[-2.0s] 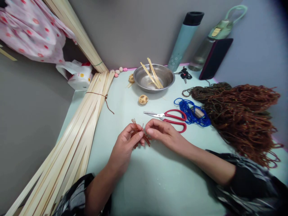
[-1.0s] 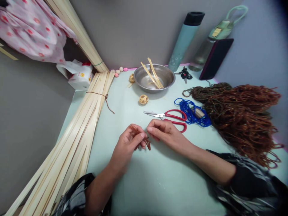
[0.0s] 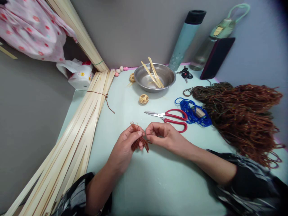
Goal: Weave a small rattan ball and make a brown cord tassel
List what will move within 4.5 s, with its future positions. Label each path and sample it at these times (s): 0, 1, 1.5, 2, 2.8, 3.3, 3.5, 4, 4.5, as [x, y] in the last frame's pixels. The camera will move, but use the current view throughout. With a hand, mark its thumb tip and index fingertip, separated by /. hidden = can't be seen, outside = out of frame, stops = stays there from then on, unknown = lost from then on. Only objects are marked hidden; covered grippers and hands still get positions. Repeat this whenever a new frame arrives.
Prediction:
right hand: [143, 138]/[148, 139] [144, 134]/[146, 139] [142, 139]/[145, 138] [146, 131]/[152, 139] [145, 138]/[147, 137] [147, 129]/[145, 133] [145, 130]/[146, 130] [153, 133]/[143, 136] [153, 134]/[144, 136]

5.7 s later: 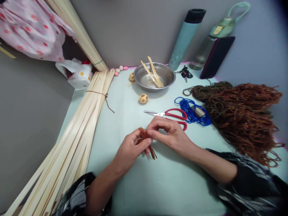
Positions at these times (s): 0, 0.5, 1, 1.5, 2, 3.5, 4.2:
small bunch of brown cord pieces: [146, 137] [142, 137] [142, 135] [140, 139] [142, 137] [136, 133] [139, 132]
left hand: [152, 138]/[150, 140] [145, 131]/[144, 133] [147, 132]/[144, 134] [144, 130]/[142, 133] [145, 130]/[143, 132] [144, 128]/[141, 131] [146, 132]/[143, 132]
right hand: [147, 130]/[149, 136] [146, 130]/[153, 140] [146, 132]/[147, 134] [146, 134]/[148, 136] [146, 134]/[150, 136] [144, 137]/[148, 140] [146, 132]/[148, 132]

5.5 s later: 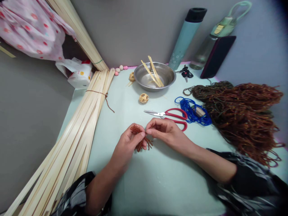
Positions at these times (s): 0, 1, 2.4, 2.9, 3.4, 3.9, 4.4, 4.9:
left hand: [146, 131]/[144, 134] [145, 129]/[142, 132] [144, 129]/[141, 132] [147, 132]/[144, 134] [145, 130]/[143, 134] [144, 130]/[143, 135] [145, 130]/[143, 133] [151, 133]/[149, 137]
right hand: [145, 130]/[148, 134] [144, 134]/[148, 134] [153, 126]/[149, 129] [146, 127]/[151, 136] [148, 131]/[149, 132] [151, 134]/[145, 135] [151, 123]/[146, 126] [148, 124]/[149, 133]

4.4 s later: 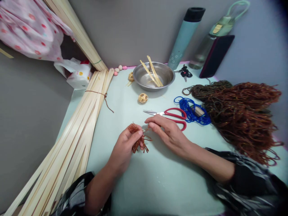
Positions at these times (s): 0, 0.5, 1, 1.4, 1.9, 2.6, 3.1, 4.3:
left hand: [144, 130]/[142, 133] [151, 133]/[148, 137] [146, 131]/[144, 134] [148, 132]/[144, 135] [145, 130]/[142, 133] [145, 131]/[143, 136] [143, 130]/[141, 134] [144, 129]/[141, 135]
right hand: [150, 124]/[145, 126] [147, 124]/[148, 133] [147, 123]/[151, 131] [144, 131]/[157, 143] [144, 131]/[148, 133] [144, 138]/[148, 136] [144, 138]/[148, 136] [151, 133]/[144, 136]

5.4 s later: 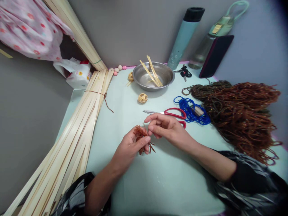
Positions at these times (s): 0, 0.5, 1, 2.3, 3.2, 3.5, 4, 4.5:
small bunch of brown cord pieces: [142, 137] [134, 135] [138, 135] [138, 136] [138, 134] [139, 133] [139, 135] [139, 137]
left hand: [152, 134]/[148, 136] [140, 126]/[142, 133] [147, 132]/[142, 134] [145, 131]/[143, 134] [146, 131]/[142, 132] [147, 131]/[144, 134] [141, 128]/[139, 130] [145, 130]/[142, 133]
right hand: [148, 126]/[145, 123] [142, 137]/[146, 145] [149, 122]/[149, 130] [146, 135]/[147, 132] [144, 134]/[151, 128] [144, 136]/[150, 129] [144, 135]/[149, 129] [145, 132]/[148, 126]

